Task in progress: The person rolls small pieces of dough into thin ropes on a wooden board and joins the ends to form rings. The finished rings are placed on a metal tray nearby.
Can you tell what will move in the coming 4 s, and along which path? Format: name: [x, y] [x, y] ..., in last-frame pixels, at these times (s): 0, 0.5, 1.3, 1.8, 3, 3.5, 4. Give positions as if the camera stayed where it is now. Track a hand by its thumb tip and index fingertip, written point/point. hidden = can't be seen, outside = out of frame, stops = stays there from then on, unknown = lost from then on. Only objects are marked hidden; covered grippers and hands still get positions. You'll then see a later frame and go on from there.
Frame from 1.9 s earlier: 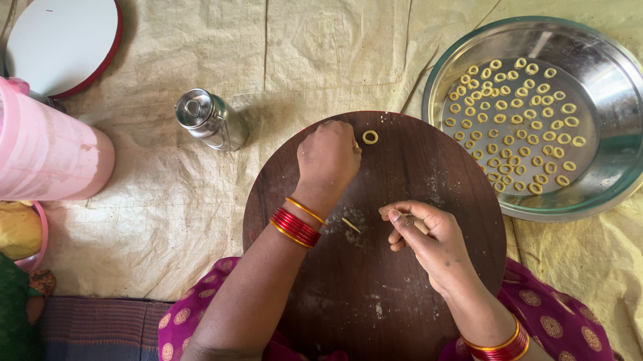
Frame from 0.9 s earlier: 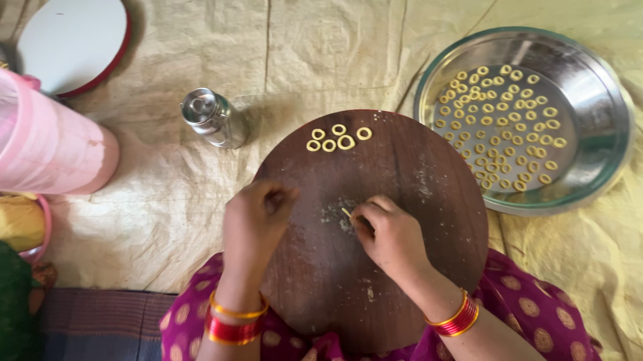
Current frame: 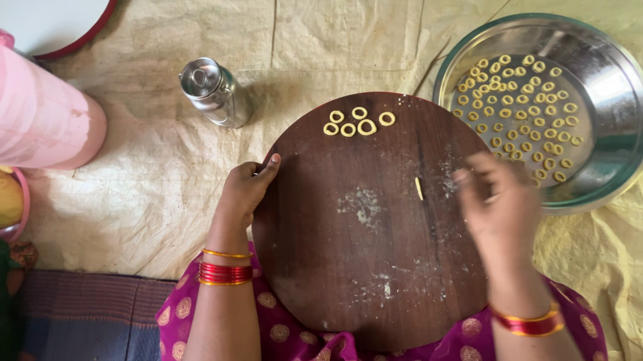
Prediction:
round dark wooden board: [378, 221] [386, 216] [412, 219] [436, 212] [415, 177] [418, 190] [416, 208]
left hand: [279, 157]/[270, 182] [276, 171]/[264, 193] [285, 254]/[280, 232] [290, 264]/[307, 235] [282, 247]/[297, 236] [288, 250]/[302, 237] [283, 262]/[300, 247]
right hand: [459, 176]/[473, 166] [490, 170]/[497, 191] [527, 168]/[516, 166] [483, 179]/[470, 179] [413, 181]/[405, 187] [420, 193]/[411, 201] [455, 202]/[444, 212]

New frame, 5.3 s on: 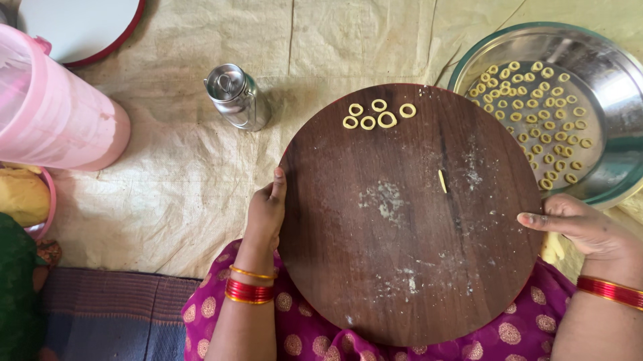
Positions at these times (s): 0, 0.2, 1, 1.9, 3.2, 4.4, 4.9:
round dark wooden board: [410, 214] [409, 221] [404, 218] [403, 217] [395, 219] [396, 221] [403, 223]
small thin dough strip: [442, 180] [442, 180] [442, 180] [413, 176] hidden hidden hidden
yellow dough piece: [552, 246] [549, 249] [581, 223] [400, 224] [363, 212] [366, 213] [364, 184]
left hand: [281, 171]/[283, 188] [286, 172]/[285, 189] [301, 169]/[286, 196] [299, 159]/[288, 183] [305, 143]/[297, 170] stops
right hand: [526, 220]/[558, 218] [521, 225]/[544, 227] [551, 192]/[561, 206] [428, 187]/[433, 180] [339, 210]/[362, 154] [317, 212]/[326, 164] [302, 155]/[302, 113]

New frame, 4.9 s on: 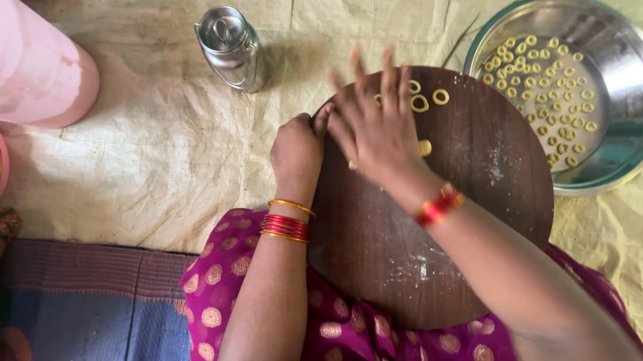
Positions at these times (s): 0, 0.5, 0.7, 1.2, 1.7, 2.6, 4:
yellow dough piece: [392, 156] [398, 174] [396, 180] [399, 153] [401, 183] [430, 214] [419, 218]
left hand: [328, 107]/[313, 131] [336, 105]/[315, 135] [341, 109]/[310, 139] [361, 120]/[314, 139] [361, 123]/[315, 138] [359, 119]/[316, 139] [355, 119]/[314, 139]
right hand: [329, 120]/[334, 69] [376, 146]/[374, 100] [370, 171]/[387, 108] [379, 113]/[392, 61] [406, 164]/[421, 114] [435, 225]/[444, 211] [502, 141]/[545, 76]

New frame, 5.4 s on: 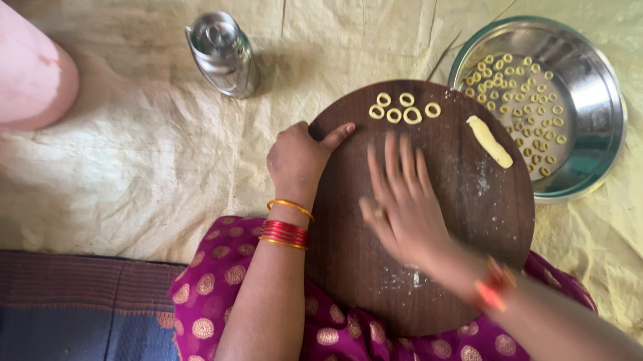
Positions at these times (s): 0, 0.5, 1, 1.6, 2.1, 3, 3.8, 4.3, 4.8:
yellow dough piece: [392, 211] [400, 238] [402, 251] [380, 206] [383, 196] [425, 285] [424, 216] [418, 229] [416, 207]
left hand: [353, 130]/[309, 148] [348, 128]/[310, 149] [339, 121]/[309, 150] [341, 121]/[310, 149] [344, 123]/[311, 149] [342, 122]/[309, 149] [338, 117]/[307, 146] stops
right hand: [361, 204]/[378, 149] [364, 278]/[372, 220] [367, 303]/[370, 248] [359, 170]/[374, 114] [364, 151]/[377, 98] [448, 286]/[436, 269] [367, 232]/[394, 174] [366, 271]/[392, 207] [363, 223]/[391, 159]

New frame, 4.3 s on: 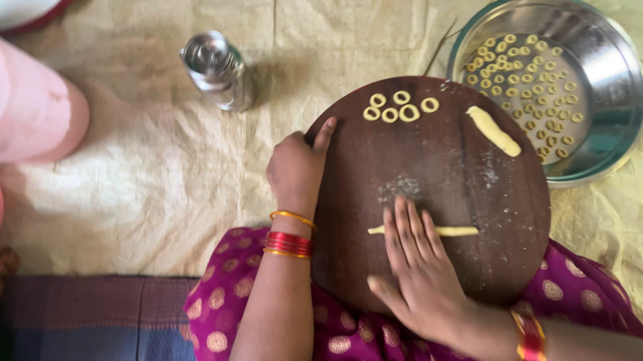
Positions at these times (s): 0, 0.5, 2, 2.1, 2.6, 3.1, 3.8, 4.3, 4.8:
yellow dough piece: [423, 231] [418, 209] [402, 227] stops
left hand: [333, 124]/[308, 155] [334, 123]/[308, 155] [333, 126]/[306, 158] [334, 126]/[305, 158] [330, 131]/[304, 159] [323, 137]/[306, 159] [320, 136]/[305, 158] [321, 132]/[301, 163] [318, 126]/[297, 163]
right hand: [371, 278]/[392, 212] [363, 231]/[387, 163] [526, 169]/[556, 150] [528, 180]/[537, 183] [521, 186]/[511, 174] [516, 186]/[509, 174] [520, 187]/[513, 173] [513, 187]/[508, 173] [520, 184]/[508, 169]

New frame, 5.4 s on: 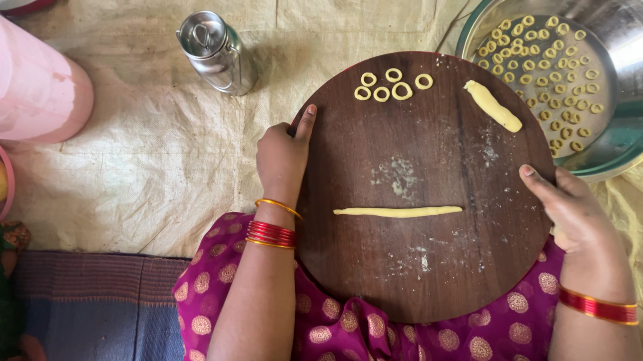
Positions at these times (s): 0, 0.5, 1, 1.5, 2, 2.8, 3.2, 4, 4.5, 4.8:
yellow dough piece: [398, 212] [384, 198] [399, 232] [399, 225] [389, 196] [410, 244] [396, 178] [395, 182] [392, 179] [402, 237]
left hand: [313, 110]/[298, 145] [312, 108]/[292, 137] [310, 106]/[294, 138] [308, 103]/[294, 136] [309, 105]/[294, 140] [310, 104]/[293, 138] [312, 106]/[293, 140] [301, 103]/[297, 141] stops
right hand: [522, 168]/[518, 165] [366, 187]/[372, 133] [387, 270]/[381, 209] [384, 270]/[382, 197] [370, 189]/[374, 124] [429, 269]/[418, 202] [389, 159]/[385, 97] [328, 162]/[338, 100] [317, 154]/[333, 91] [341, 290]/[347, 215]

